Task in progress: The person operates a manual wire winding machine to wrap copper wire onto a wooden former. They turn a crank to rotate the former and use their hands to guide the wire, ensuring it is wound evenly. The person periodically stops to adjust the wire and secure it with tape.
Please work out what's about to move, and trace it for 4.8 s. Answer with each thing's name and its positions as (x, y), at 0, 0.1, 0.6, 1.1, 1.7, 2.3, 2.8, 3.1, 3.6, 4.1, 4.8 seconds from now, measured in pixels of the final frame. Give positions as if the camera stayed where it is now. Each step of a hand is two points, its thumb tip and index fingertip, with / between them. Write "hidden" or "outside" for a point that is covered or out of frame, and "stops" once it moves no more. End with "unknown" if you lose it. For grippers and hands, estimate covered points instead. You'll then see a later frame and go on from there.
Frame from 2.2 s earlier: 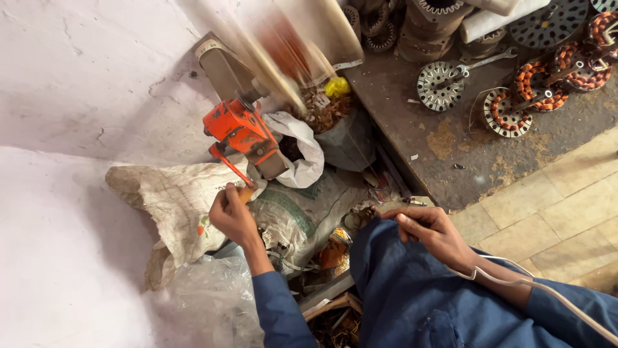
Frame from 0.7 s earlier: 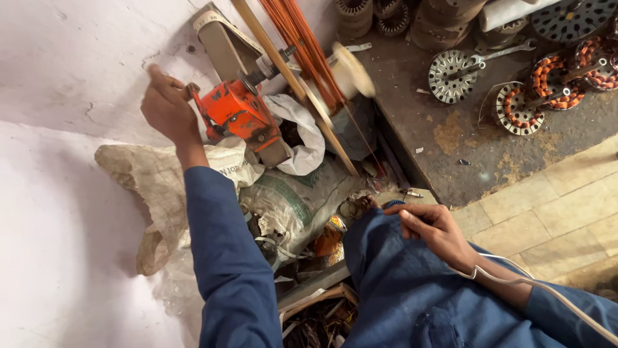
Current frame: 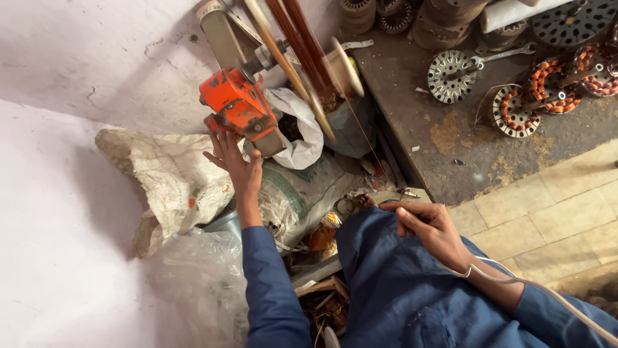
orange crank with wooden handle: (218, 132) (223, 132) (240, 152) (241, 153) (236, 143) stops
wooden former with two white spools: (295, 63) (309, 83) (303, 78) (270, 35) (304, 64) (265, 42) (281, 21) (274, 26) (258, 33) (280, 52) (291, 49)
copper wire coil: (304, 48) (316, 59) (315, 64) (299, 28) (309, 44) (280, 16) (284, 9) (275, 18) (268, 16) (299, 32) outside
small strip of tape: hidden hidden hidden hidden hidden hidden hidden (454, 89) (444, 106) outside hidden
left hand: (259, 153)/(233, 126) (269, 159)/(241, 132) (276, 155)/(251, 163) (279, 157)/(252, 168) (315, 166)/(316, 135) (322, 128)/(343, 152) (359, 113)/(356, 134) (359, 116)/(353, 134) (346, 117)/(336, 132) (343, 123)/(334, 136) (344, 127)/(345, 137)
right hand: (398, 210)/(383, 208) (401, 212)/(386, 210) (406, 218)/(390, 215) (413, 224)/(396, 220) (406, 209)/(390, 207) (413, 177)/(396, 181) (457, 95)/(464, 90) (451, 90)/(459, 89) (447, 101)/(454, 100) outside outside

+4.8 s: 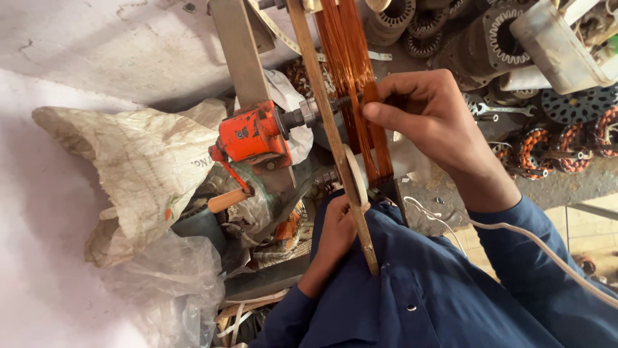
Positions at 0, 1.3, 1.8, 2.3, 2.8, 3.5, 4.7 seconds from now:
wooden former with two white spools: (328, 111) (341, 108) (343, 98) (343, 86) (342, 74) (343, 57) (343, 57)
copper wire coil: (355, 82) (370, 80) (376, 67) (378, 61) (379, 54) (384, 44) (390, 36)
small strip of tape: hidden (396, 137) (413, 126) (409, 131) (397, 120) (397, 120) (388, 116)
left hand: (365, 205)/(363, 213) (398, 142)/(379, 124) (400, 139)/(396, 130) (405, 141)/(399, 132) (400, 136)/(396, 125) (399, 138)/(392, 128) (397, 133)/(387, 120)
right hand: (370, 112)/(364, 110) (405, 159)/(396, 132) (433, 134)/(428, 115) (416, 114)/(411, 107) (397, 105)/(395, 97) (403, 111)/(390, 109) (396, 119)/(392, 113)

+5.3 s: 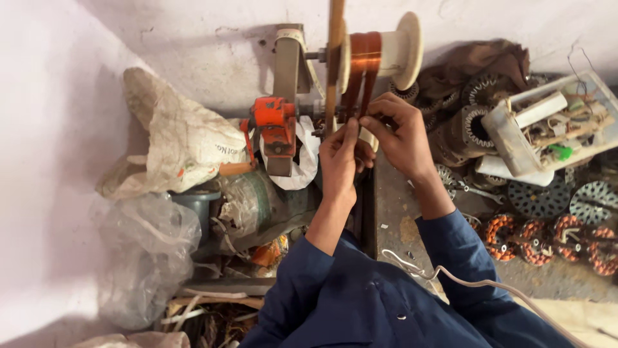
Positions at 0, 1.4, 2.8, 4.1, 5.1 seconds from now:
left hand: (352, 120)/(368, 133) (353, 123)/(365, 128) (356, 120)/(366, 120) stops
right hand: (364, 120)/(366, 115) (363, 133)/(365, 128) (366, 123)/(368, 115) (365, 129)/(370, 117) (365, 125)/(362, 123)

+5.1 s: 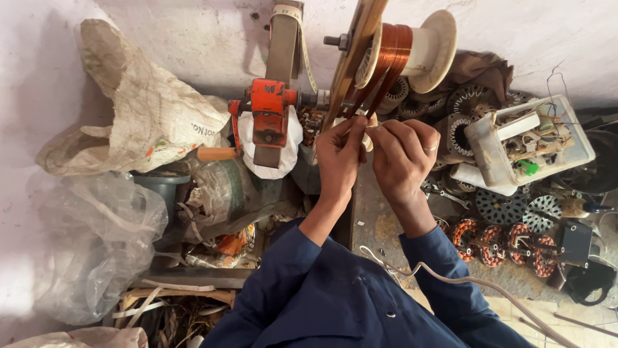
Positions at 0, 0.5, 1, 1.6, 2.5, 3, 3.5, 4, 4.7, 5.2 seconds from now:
wooden former with two white spools: (353, 72) (354, 74) (354, 74) (352, 75) (352, 73) (354, 71) (349, 78) stops
copper wire coil: (386, 66) (387, 66) (387, 67) (385, 69) (384, 70) (384, 67) (381, 72) (380, 73) stops
small strip of tape: (372, 124) (368, 121) (367, 117) (367, 121) (367, 125) (363, 122) (361, 123) stops
left hand: (362, 118)/(373, 121) (362, 118)/(372, 120) (362, 119)/(370, 120) (361, 120)/(372, 131) (359, 122)/(369, 127) (359, 122)/(369, 126) (359, 146)/(360, 118) (370, 156)/(351, 118) (363, 150)/(353, 116) (354, 147)/(354, 119)
right hand: (374, 129)/(374, 126) (373, 124)/(375, 126) (379, 111)/(386, 109) (373, 128)/(377, 119) (370, 130)/(372, 121) (373, 119)/(369, 127) (370, 126)/(373, 119) (376, 123)/(367, 136) (369, 128)/(363, 133) (359, 133)/(363, 126)

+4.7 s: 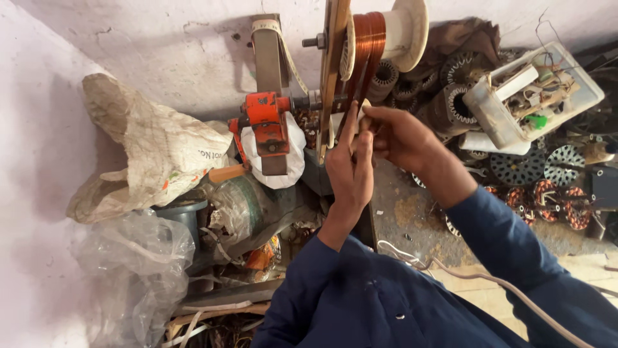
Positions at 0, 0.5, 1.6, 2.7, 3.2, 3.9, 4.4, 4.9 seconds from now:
wooden former with two white spools: (338, 72) (336, 70) (336, 69) (336, 68) (335, 66) (331, 65) (327, 66) (327, 96)
copper wire coil: (365, 58) (364, 56) (365, 57) (363, 58) (360, 57) (356, 57) (347, 56) (343, 87)
left hand: (368, 130)/(351, 101) (358, 129)/(353, 103) (346, 130)/(353, 104) (346, 132)/(352, 104) (348, 123)/(352, 100) (361, 113)/(359, 99) (361, 110)/(359, 98) (248, 145)/(239, 141)
right hand: (369, 109)/(364, 116) (360, 116)/(362, 109) (365, 112)/(369, 106) (361, 110)/(363, 106) (361, 116)/(366, 103) (397, 94)/(388, 112) (412, 131)/(405, 150) (365, 173)/(376, 153)

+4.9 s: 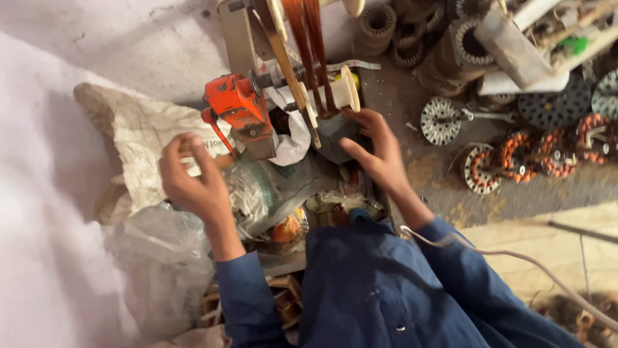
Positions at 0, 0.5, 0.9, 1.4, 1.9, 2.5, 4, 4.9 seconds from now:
orange crank with wooden handle: (229, 150) (228, 153) (227, 156) (211, 148) (195, 150) (166, 96) (205, 104) (215, 162)
wooden former with two white spools: (295, 63) (305, 60) (307, 75) (297, 70) (290, 68) (289, 85) (309, 86) (305, 109)
copper wire coil: (311, 48) (317, 63) (322, 74) (307, 56) (303, 46) (307, 70) (326, 84) (319, 96)
left hand: (207, 137)/(201, 133) (248, 167)/(223, 173) (248, 166)/(226, 177) (207, 154)/(202, 178) (155, 147)/(157, 153) (109, 47)/(121, 73) (209, 99)/(205, 93) (161, 172)/(187, 179)
right hand: (351, 144)/(363, 119) (365, 170)/(357, 190) (365, 192)/(358, 213) (357, 194)/(350, 216) (353, 189)/(349, 212) (354, 191)/(349, 212) (360, 211)/(350, 230) (354, 196)/(344, 215)

